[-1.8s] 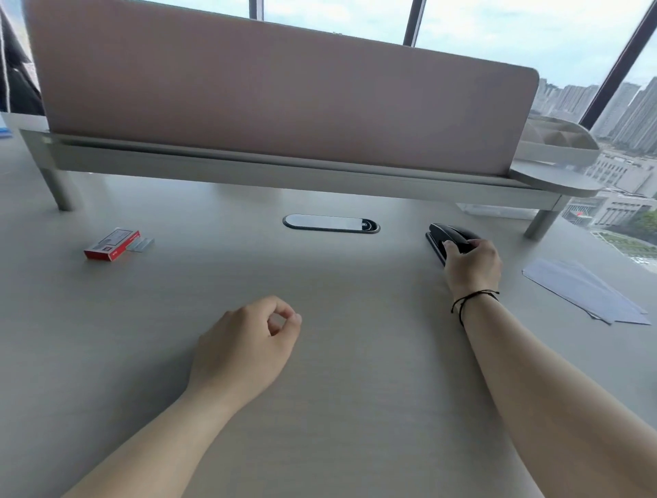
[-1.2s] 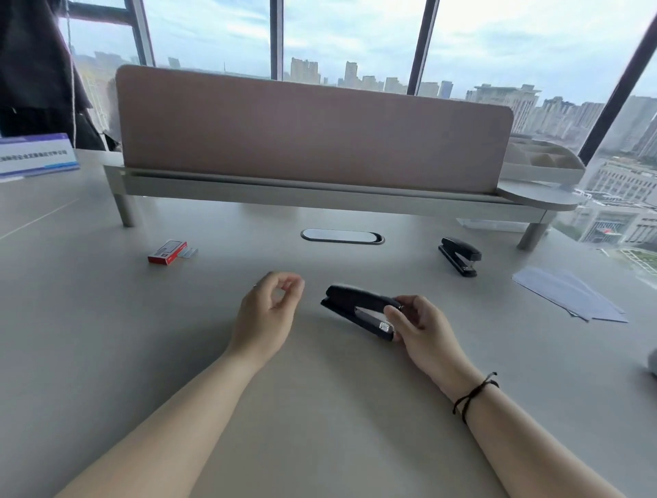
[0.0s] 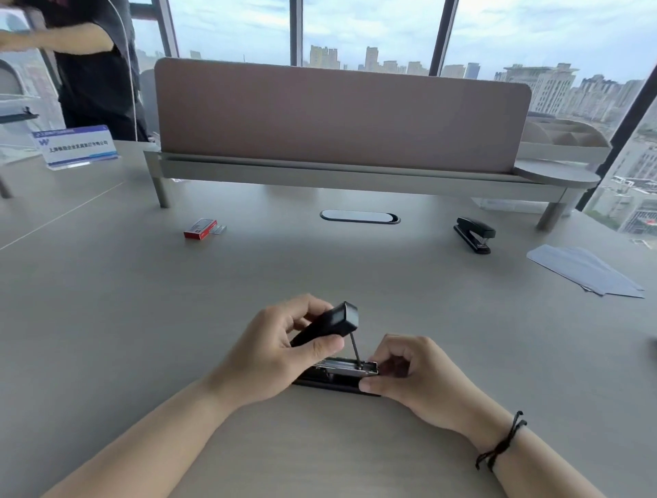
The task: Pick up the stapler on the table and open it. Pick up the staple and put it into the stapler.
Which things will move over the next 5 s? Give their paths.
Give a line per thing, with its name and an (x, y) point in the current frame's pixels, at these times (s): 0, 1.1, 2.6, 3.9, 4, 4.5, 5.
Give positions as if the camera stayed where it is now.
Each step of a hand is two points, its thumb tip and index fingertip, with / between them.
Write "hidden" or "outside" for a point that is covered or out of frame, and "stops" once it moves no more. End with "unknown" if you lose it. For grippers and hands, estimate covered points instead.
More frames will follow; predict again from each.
black stapler: (335, 361) (301, 377) hidden (311, 369) stops
strip of metal staples: (221, 229) (221, 229) (222, 232) (340, 292) (335, 295) (330, 343) (332, 362)
left hand: (341, 339)/(341, 325) (231, 391)/(235, 363) (190, 245)/(198, 250) (343, 293)/(334, 287) (338, 296)/(333, 292) (337, 356)/(338, 347) (335, 379)/(317, 357)
right hand: (360, 386)/(372, 376) (362, 390)/(373, 381) (214, 231)/(224, 228) (348, 291)/(330, 299) (346, 296)/(326, 306) (332, 352)/(339, 338) (329, 374)/(340, 363)

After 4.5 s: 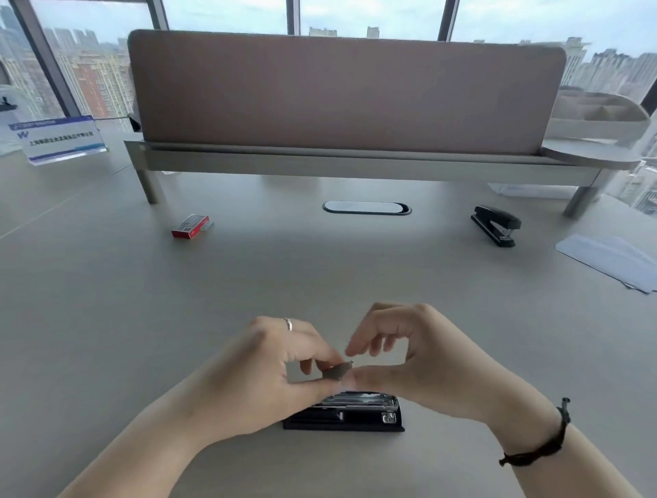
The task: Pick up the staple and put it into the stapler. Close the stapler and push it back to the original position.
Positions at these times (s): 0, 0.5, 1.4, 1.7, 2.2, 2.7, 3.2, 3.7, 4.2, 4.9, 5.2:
black stapler: (334, 413) (334, 413) (340, 411) (340, 412) (340, 410) (307, 407) (316, 404) (338, 398) stops
strip of metal staples: (338, 371) (336, 394) (350, 399) (373, 401) (375, 403) (376, 401) (374, 408) hidden hidden hidden hidden
left hand: (347, 387)/(348, 374) (344, 417)/(321, 389) (344, 426)/(350, 409) (355, 426)/(382, 399) (345, 435)/(363, 376) (242, 439)/(241, 407) (285, 398)/(300, 326) (329, 416)/(330, 385) (324, 413)/(327, 383) stops
right hand: (341, 384)/(349, 364) (337, 410)/(349, 393) (362, 437)/(365, 400) (361, 437)/(363, 403) (365, 436)/(366, 401) (376, 440)/(371, 392) (372, 439)/(372, 397) (374, 431)/(379, 395) (379, 375)/(375, 370) (376, 380)/(379, 381) (377, 379)/(379, 384)

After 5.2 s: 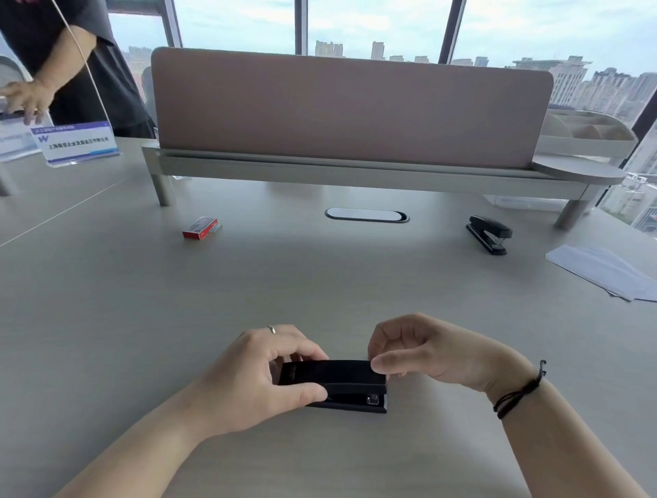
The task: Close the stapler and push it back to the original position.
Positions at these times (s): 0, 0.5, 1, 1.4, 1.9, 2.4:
black stapler: (335, 384) (346, 380) (354, 376) (401, 332) (443, 260) (452, 237)
left hand: (324, 393)/(331, 368) (329, 407)/(342, 336) (353, 434)/(360, 332) (401, 377)/(398, 308) (448, 287)/(440, 243) (458, 251)/(446, 218)
right hand: (371, 366)/(373, 372) (375, 415)/(365, 391) (369, 434)/(366, 382) (411, 377)/(410, 345) (451, 285)/(448, 274) (461, 251)/(455, 243)

